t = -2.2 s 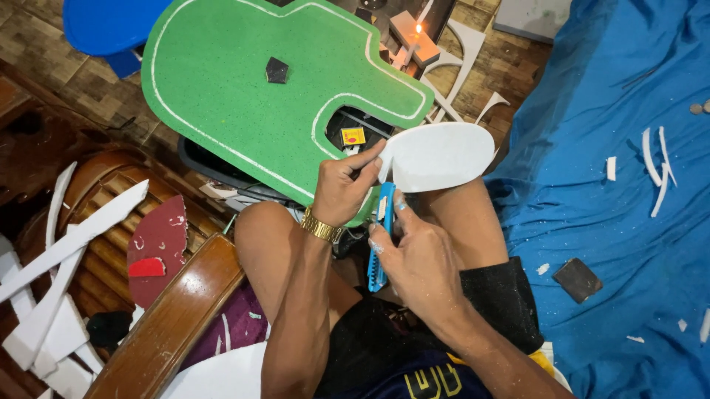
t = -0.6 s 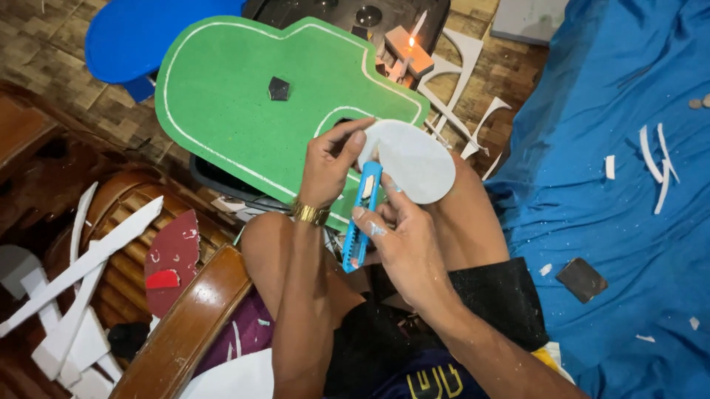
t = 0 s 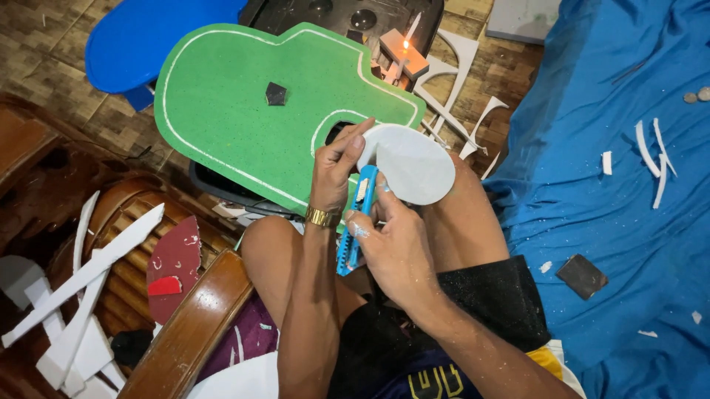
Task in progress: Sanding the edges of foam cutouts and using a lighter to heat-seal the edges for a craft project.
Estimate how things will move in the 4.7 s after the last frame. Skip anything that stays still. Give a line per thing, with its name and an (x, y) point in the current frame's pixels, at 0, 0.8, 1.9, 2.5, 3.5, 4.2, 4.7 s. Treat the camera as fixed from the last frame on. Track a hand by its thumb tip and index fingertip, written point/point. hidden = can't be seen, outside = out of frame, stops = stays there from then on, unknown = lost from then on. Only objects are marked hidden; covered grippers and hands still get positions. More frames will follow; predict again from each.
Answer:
white oval foam cutout: (406, 164) (402, 162) (399, 198) (378, 167) (382, 180) stops
blue utility knife: (357, 214) (376, 235) (461, 147) (471, 203) (419, 116) (408, 113) (402, 112)
left hand: (359, 141)/(369, 122) (353, 140)/(357, 125) (396, 181)/(402, 137) (357, 154)/(337, 135) (375, 167)/(359, 141) stops
right hand: (354, 217)/(378, 182) (377, 243)/(389, 186) (448, 172)/(457, 160) (456, 201)/(458, 204) (458, 118)/(412, 104) (455, 111)/(403, 102) (445, 109)/(390, 101)

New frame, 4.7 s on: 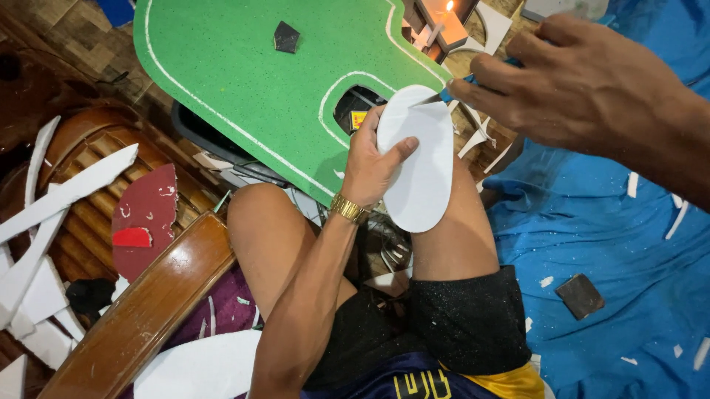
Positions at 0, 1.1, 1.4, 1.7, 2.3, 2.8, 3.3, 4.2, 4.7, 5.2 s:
blue utility knife: (466, 86) (472, 104) (470, 107) (471, 108) (469, 109) (475, 114) (473, 120) (474, 130) (472, 141) (470, 144)
left hand: (415, 145)/(399, 111) (417, 141)/(402, 113) (418, 140)/(402, 111) (418, 141)/(403, 112) (420, 139)/(403, 110) (418, 130)/(400, 112) stops
right hand: (519, 92)/(457, 70) (539, 116)/(472, 88) (531, 116)/(476, 87) (532, 118)/(480, 88) (518, 131)/(478, 90) (534, 124)/(479, 95) (530, 135)/(480, 98) (520, 158)/(480, 107) (493, 165)/(482, 118) (481, 167)/(480, 127)

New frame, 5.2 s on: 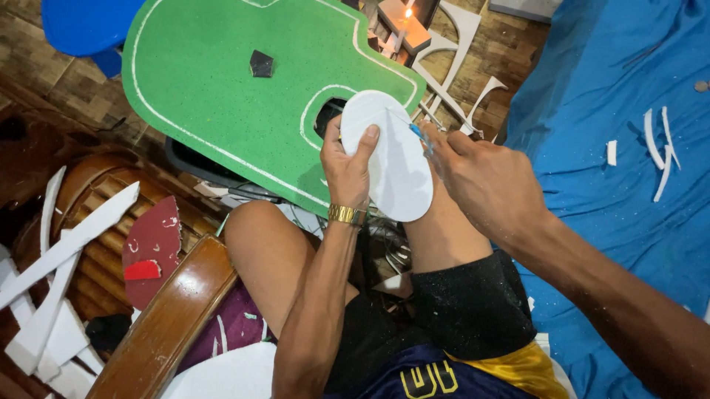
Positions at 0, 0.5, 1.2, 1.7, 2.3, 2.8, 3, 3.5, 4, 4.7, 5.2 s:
white oval foam cutout: (387, 156) (387, 154) (385, 155) (384, 154) (383, 156) (382, 132) (381, 134) (379, 136) stops
blue utility knife: (424, 137) (427, 148) (421, 146) (419, 151) (422, 161) (427, 137) (426, 130) (425, 138) (431, 152) (448, 174) (458, 165)
left hand: (374, 132)/(356, 117) (373, 125)/(354, 115) (373, 126)/(354, 117) (369, 127)/(351, 117) (370, 127)/(352, 118) (375, 132)/(353, 124) (372, 132)/(359, 127) (373, 133)/(358, 128) (375, 135)/(357, 129) (377, 137)/(361, 131) (389, 155)/(375, 149)
right hand: (438, 157)/(429, 121) (439, 161)/(432, 142) (427, 158)/(428, 139) (426, 163)/(419, 136) (417, 172)/(420, 140) (427, 159)/(428, 131) (434, 144)/(429, 126) (437, 152)/(429, 136) (444, 171)/(440, 151) (458, 192)/(449, 167) (465, 180)/(461, 156)

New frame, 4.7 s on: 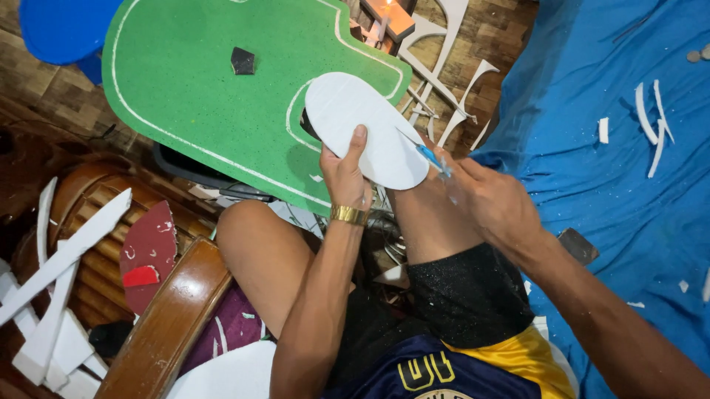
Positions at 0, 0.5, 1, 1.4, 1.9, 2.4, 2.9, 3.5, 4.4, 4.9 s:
white oval foam cutout: (367, 131) (369, 132) (368, 135) (367, 136) (368, 139) (366, 145) (367, 145) (365, 149) stops
blue utility knife: (437, 163) (447, 153) (453, 161) (460, 169) (465, 183) (463, 195) (458, 201) (454, 206) (450, 211) (443, 220)
left hand: (363, 130)/(347, 124) (378, 146)/(364, 141) (378, 150)/(364, 144) (378, 152)/(365, 146) (380, 154)/(364, 147) (380, 157)/(363, 152) (383, 156)/(367, 154) (383, 162)/(363, 157) stops
right hand: (448, 181)/(438, 155) (455, 168)/(449, 144) (463, 174)/(459, 158) (471, 184)/(467, 172) (476, 199)/(474, 191) (465, 215)/(468, 208) (458, 218)/(462, 205) (446, 213)/(453, 234) (457, 216)/(454, 214) (449, 235)/(450, 219)

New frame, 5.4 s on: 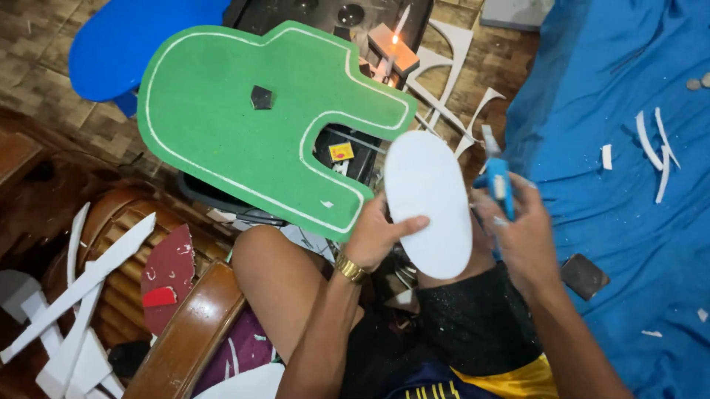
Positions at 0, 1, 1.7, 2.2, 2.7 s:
white oval foam cutout: (428, 204) (395, 199) stops
blue utility knife: (500, 188) (406, 223) (409, 233) (390, 233) (383, 232)
left hand: (425, 222)/(411, 195) (346, 182)/(353, 159) (329, 164)/(366, 135) (331, 169)/(354, 134) (327, 170)/(350, 134)
right hand: (481, 198)/(506, 179) (411, 218)/(409, 196) (416, 226)/(407, 202) (393, 232)/(392, 205) (387, 231)/(387, 205)

